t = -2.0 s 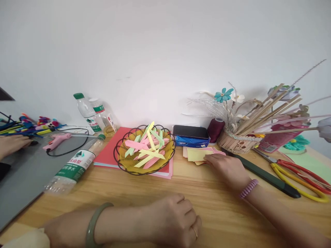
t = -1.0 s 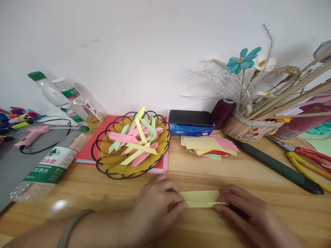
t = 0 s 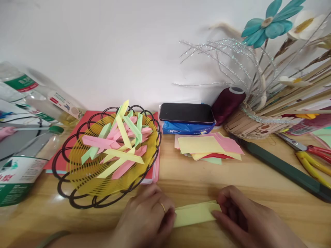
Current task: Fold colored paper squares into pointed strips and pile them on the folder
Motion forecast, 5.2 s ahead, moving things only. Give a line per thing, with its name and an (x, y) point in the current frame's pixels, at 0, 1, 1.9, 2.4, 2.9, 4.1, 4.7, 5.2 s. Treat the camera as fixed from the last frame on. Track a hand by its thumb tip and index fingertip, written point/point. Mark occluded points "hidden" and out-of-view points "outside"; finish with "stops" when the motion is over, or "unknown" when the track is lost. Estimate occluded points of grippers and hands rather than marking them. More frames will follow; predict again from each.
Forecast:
yellow paper sheet: (195, 214) (194, 213) (193, 212) (193, 213) (198, 216) (191, 217) (202, 212) (205, 211)
left hand: (168, 205)/(171, 215) (168, 203)/(168, 213) (188, 210)/(172, 216) (170, 243)/(179, 217) (170, 245)/(180, 219) (154, 237)/(169, 220) (150, 236)/(168, 232) (184, 209)/(192, 200)
right hand: (217, 209)/(225, 215) (215, 208)/(225, 215) (224, 230)/(201, 207) (227, 240)/(197, 213) outside/(180, 247) outside/(218, 232) outside/(233, 236) (244, 246)/(219, 223)

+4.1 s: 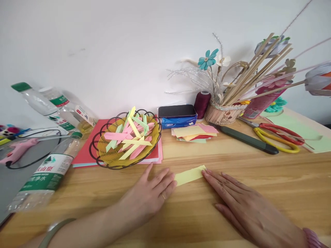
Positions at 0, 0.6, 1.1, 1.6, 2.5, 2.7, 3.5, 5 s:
yellow paper sheet: (189, 176) (196, 169) (197, 167) (200, 162) (190, 174) (194, 177) (200, 177) (195, 175)
left hand: (166, 195)/(175, 183) (163, 192)/(175, 189) (184, 170)/(189, 166) (184, 158)/(185, 154) (192, 182)/(197, 157) (190, 181)/(197, 155) (180, 194)/(185, 186) (184, 199)/(187, 189)
right hand: (218, 201)/(205, 175) (219, 202)/(213, 173) (219, 174)/(206, 171) (222, 159)/(211, 153) (209, 191)/(193, 174) (213, 192)/(198, 183) (197, 191)/(198, 199) (196, 183)/(198, 190)

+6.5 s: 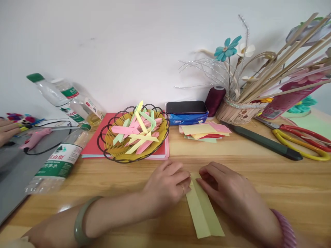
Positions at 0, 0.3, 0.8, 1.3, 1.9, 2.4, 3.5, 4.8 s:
yellow paper sheet: (203, 207) (202, 208) (201, 207) (201, 207) (201, 207) (203, 207) (201, 190) (194, 180)
left hand: (191, 183)/(189, 182) (191, 187)/(190, 181) (188, 183)/(184, 182) (187, 185)/(184, 185) (190, 188)/(186, 188) (189, 188)/(187, 187) (190, 191)/(197, 188) (187, 215)/(192, 198)
right hand: (201, 176)/(204, 181) (203, 185)/(198, 187) (207, 196)/(196, 187) (207, 196)/(195, 190) (205, 192)/(195, 190) (207, 184)/(190, 175) (219, 218)/(205, 215) (200, 191)/(203, 201)

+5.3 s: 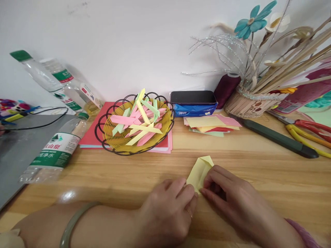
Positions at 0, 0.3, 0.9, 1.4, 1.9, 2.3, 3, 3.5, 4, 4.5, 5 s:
yellow paper sheet: (199, 175) (200, 176) (206, 210) (204, 210) (203, 211) (204, 212) (204, 212) (205, 213) (205, 213) (203, 217) (195, 177)
left hand: (192, 200)/(192, 197) (192, 202)/(191, 198) (191, 180)/(185, 180) (190, 179)/(185, 185) (191, 182)/(184, 190) (190, 193)/(185, 196) (193, 194)/(187, 195) (191, 198)/(193, 192) (190, 199)/(195, 189) (193, 191)/(200, 191) (190, 181)/(190, 180)
right hand: (206, 186)/(208, 192) (217, 189)/(210, 194) (212, 188)/(209, 195) (213, 194)/(200, 191) (212, 201)/(198, 192) (213, 203)/(197, 191) (207, 197)/(197, 191) (213, 195)/(198, 191) (227, 205)/(210, 199) (221, 204)/(200, 193) (212, 185)/(206, 183)

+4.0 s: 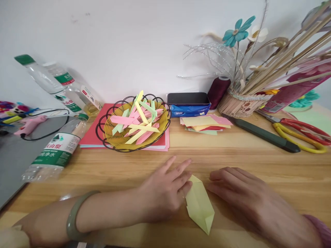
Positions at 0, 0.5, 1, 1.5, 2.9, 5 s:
yellow paper sheet: (200, 204) (197, 207) (190, 171) (191, 168) (191, 165) (189, 165)
left hand: (186, 192)/(191, 183) (188, 184)/(195, 184) (185, 175)/(186, 174) (180, 174)/(179, 175) (180, 169)/(178, 171) (178, 173)/(177, 173)
right hand: (218, 194)/(204, 191) (214, 194)/(195, 186) (206, 178)/(201, 177) (206, 177)/(203, 175) (205, 170)/(204, 174) (203, 162)/(206, 172)

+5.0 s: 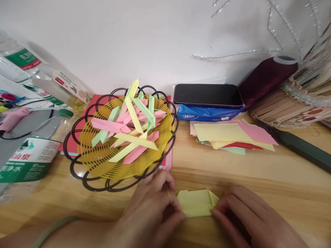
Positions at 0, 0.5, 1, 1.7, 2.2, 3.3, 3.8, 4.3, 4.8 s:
yellow paper sheet: (197, 203) (197, 204) (196, 203) (196, 205) (195, 204) (195, 214) (196, 211) (201, 220) (201, 226)
left hand: (178, 210)/(178, 215) (179, 216)/(176, 215) (176, 206)/(176, 212) (193, 219)/(198, 212) (188, 224)/(198, 215) (164, 244)/(175, 226) (165, 225)/(175, 216) outside/(194, 240) (193, 227)/(194, 205)

